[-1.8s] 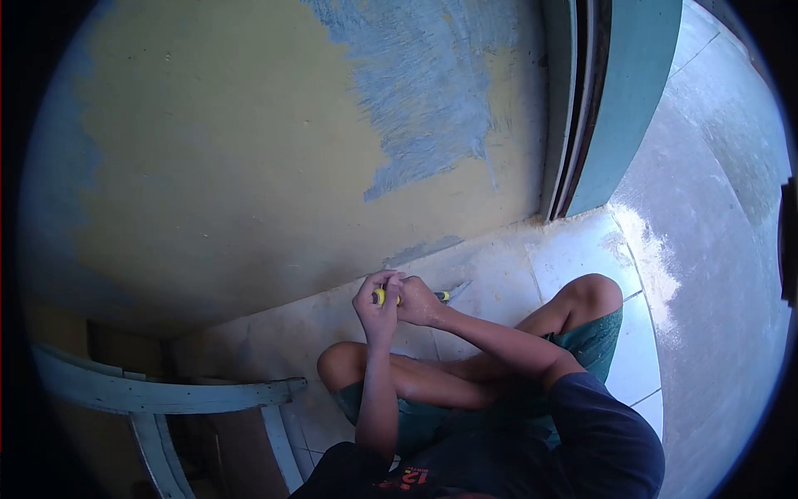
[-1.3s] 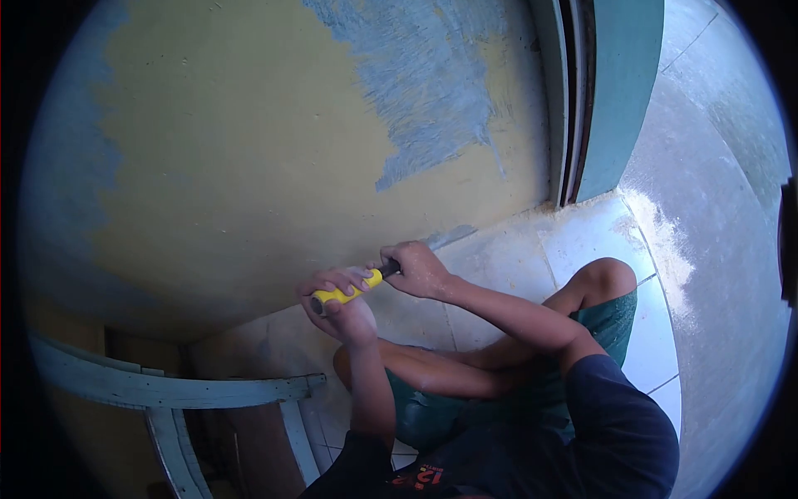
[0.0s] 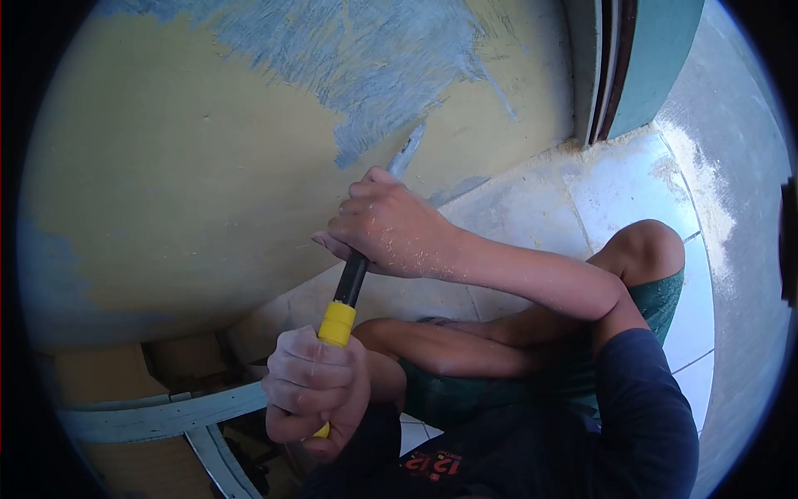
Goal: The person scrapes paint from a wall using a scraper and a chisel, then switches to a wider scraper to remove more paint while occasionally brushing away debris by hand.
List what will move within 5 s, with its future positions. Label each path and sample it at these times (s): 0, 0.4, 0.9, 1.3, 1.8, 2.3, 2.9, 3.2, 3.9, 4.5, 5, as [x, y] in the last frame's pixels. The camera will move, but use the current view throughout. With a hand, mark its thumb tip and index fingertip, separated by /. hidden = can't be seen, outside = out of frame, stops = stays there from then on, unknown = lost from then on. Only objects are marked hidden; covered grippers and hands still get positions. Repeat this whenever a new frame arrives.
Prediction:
paint scraper with yellow and black handle: [364, 247] [367, 241] [371, 236] [372, 236] [373, 233] [375, 231] [376, 233] [374, 238] [375, 231] [374, 240] [374, 239]
left hand: [326, 457]/[327, 421] [317, 440]/[321, 405] [314, 442]/[320, 409] [314, 433]/[321, 400] [306, 418]/[311, 387] [311, 440]/[320, 405] [315, 439]/[321, 402] [316, 447]/[324, 411] [320, 439]/[324, 404] [321, 449]/[325, 412] [320, 445]/[328, 412]
right hand: [330, 249]/[359, 249] [335, 245]/[363, 245] [338, 234]/[363, 233] [341, 228]/[370, 230] [349, 226]/[375, 226] [339, 234]/[369, 234] [348, 229]/[376, 231] [346, 232]/[379, 234] [344, 226]/[378, 227] [346, 234]/[377, 232] [344, 233]/[376, 232]

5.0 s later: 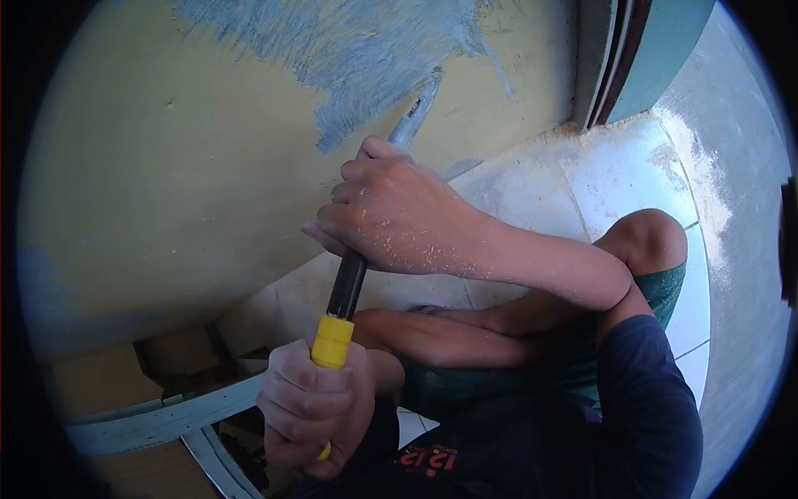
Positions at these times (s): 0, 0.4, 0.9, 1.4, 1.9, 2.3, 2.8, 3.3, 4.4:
paint scraper with yellow and black handle: [362, 235] [366, 230] [365, 237] [365, 233] [341, 382] [481, 320] [459, 221] [466, 213] [439, 217]
left hand: [316, 468]/[321, 431] [320, 469]/[324, 429] [340, 479]/[339, 440] [330, 470]/[331, 430] [433, 483]/[414, 465] [493, 448]/[486, 434] [427, 198]/[465, 206] [436, 193]/[464, 210] [399, 200]/[438, 211]
right hand: [328, 227]/[364, 225] [332, 228]/[365, 226] [322, 237]/[362, 235] [335, 233]/[363, 231] [441, 316]/[445, 265] [493, 318]/[478, 298] [473, 245]/[464, 264] [481, 238]/[475, 256] [460, 236]/[467, 258]

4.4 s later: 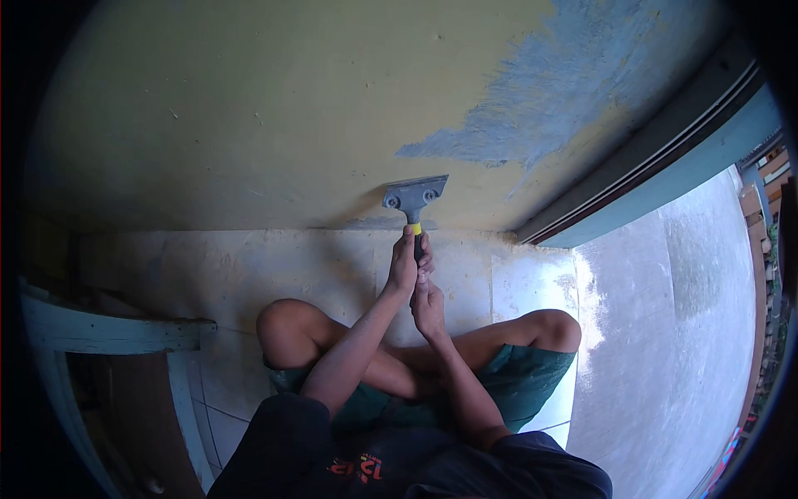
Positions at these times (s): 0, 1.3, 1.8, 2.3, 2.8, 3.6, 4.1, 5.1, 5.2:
paint scraper with yellow and black handle: [418, 251] [424, 259] [413, 259] [418, 253] [416, 249] [418, 251] [422, 251] [490, 252] [497, 249]
left hand: [406, 222]/[423, 245] [414, 228]/[430, 251] [400, 221]/[419, 234] [406, 215]/[421, 227] [403, 212]/[419, 224] [407, 214]/[422, 226] [412, 214]/[426, 228] [507, 269]/[534, 269] [520, 273]/[508, 266]
right hand: [422, 272]/[413, 293] [421, 286]/[416, 291] [418, 304]/[413, 304] [422, 296]/[421, 285] [422, 287]/[416, 278] [424, 292]/[418, 284] [421, 294]/[412, 293] [492, 308]/[461, 306] [504, 306]/[470, 300]

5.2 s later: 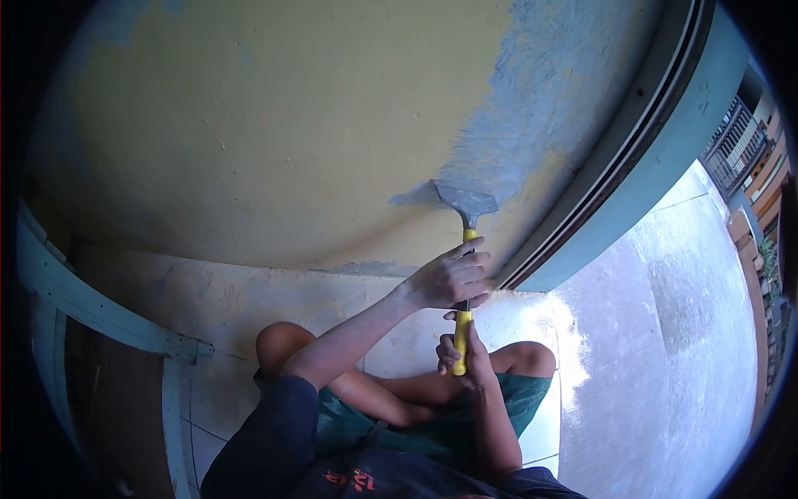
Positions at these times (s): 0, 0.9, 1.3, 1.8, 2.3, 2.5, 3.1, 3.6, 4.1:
paint scraper with yellow and black handle: [466, 274] [461, 274] [463, 272] [467, 269] [473, 263] [474, 260] [481, 255] [487, 252] [487, 251]
left hand: [486, 292]/[475, 287] [477, 286]/[467, 286] [478, 282]/[467, 282] [482, 281]/[473, 279] [485, 275]/[475, 274] [488, 272]/[477, 271] [494, 266]/[484, 267] [502, 264]/[490, 267] [504, 266]/[494, 265]
right hand: [475, 322]/[447, 319] [468, 320]/[439, 316] [469, 314]/[439, 310] [473, 316]/[443, 311] [479, 313]/[448, 307] [480, 309]/[449, 303] [487, 307]/[455, 302] [492, 304]/[459, 298] [496, 302]/[462, 296]

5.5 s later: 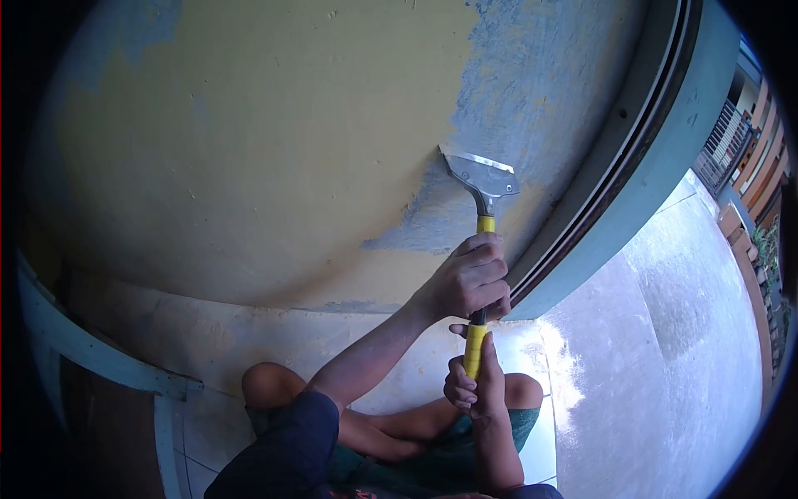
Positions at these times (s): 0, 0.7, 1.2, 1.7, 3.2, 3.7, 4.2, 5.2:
paint scraper with yellow and black handle: [483, 274] [490, 264] [486, 274] [498, 246] [454, 310] [412, 318] [406, 310] [397, 299]
left hand: [503, 293]/[490, 294] [509, 287]/[498, 283] [506, 291]/[493, 291] [517, 269]/[507, 266] [477, 320]/[462, 327] [435, 318]/[420, 326] [426, 307]/[412, 315] [417, 300]/[403, 305]
right hand: [494, 334]/[453, 330] [498, 326]/[457, 321] [495, 334]/[456, 329] [509, 317]/[464, 310] [474, 371]/[447, 359] [430, 369]/[418, 354] [419, 353]/[418, 342] [413, 345]/[399, 336]

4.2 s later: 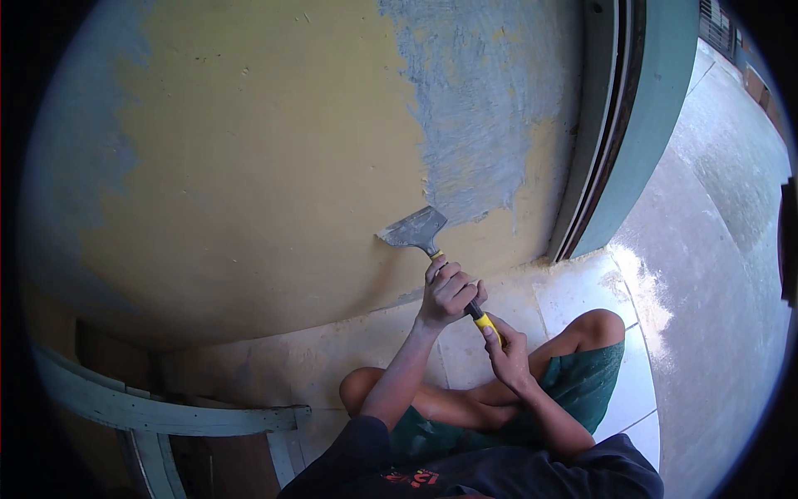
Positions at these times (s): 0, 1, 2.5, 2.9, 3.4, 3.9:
paint scraper with yellow and black handle: [461, 289] [447, 284] [449, 270] [446, 256] [451, 264] [450, 266]
left hand: [479, 281]/[468, 293] [466, 279]/[453, 289] [472, 270]/[461, 276] [468, 269]/[452, 275] [469, 268]/[456, 272] [470, 266]/[457, 270]
right hand: [485, 328]/[483, 316] [474, 324]/[462, 316] [477, 321]/[464, 316] [480, 314]/[460, 312] [480, 317]/[458, 320] [480, 315]/[457, 322]

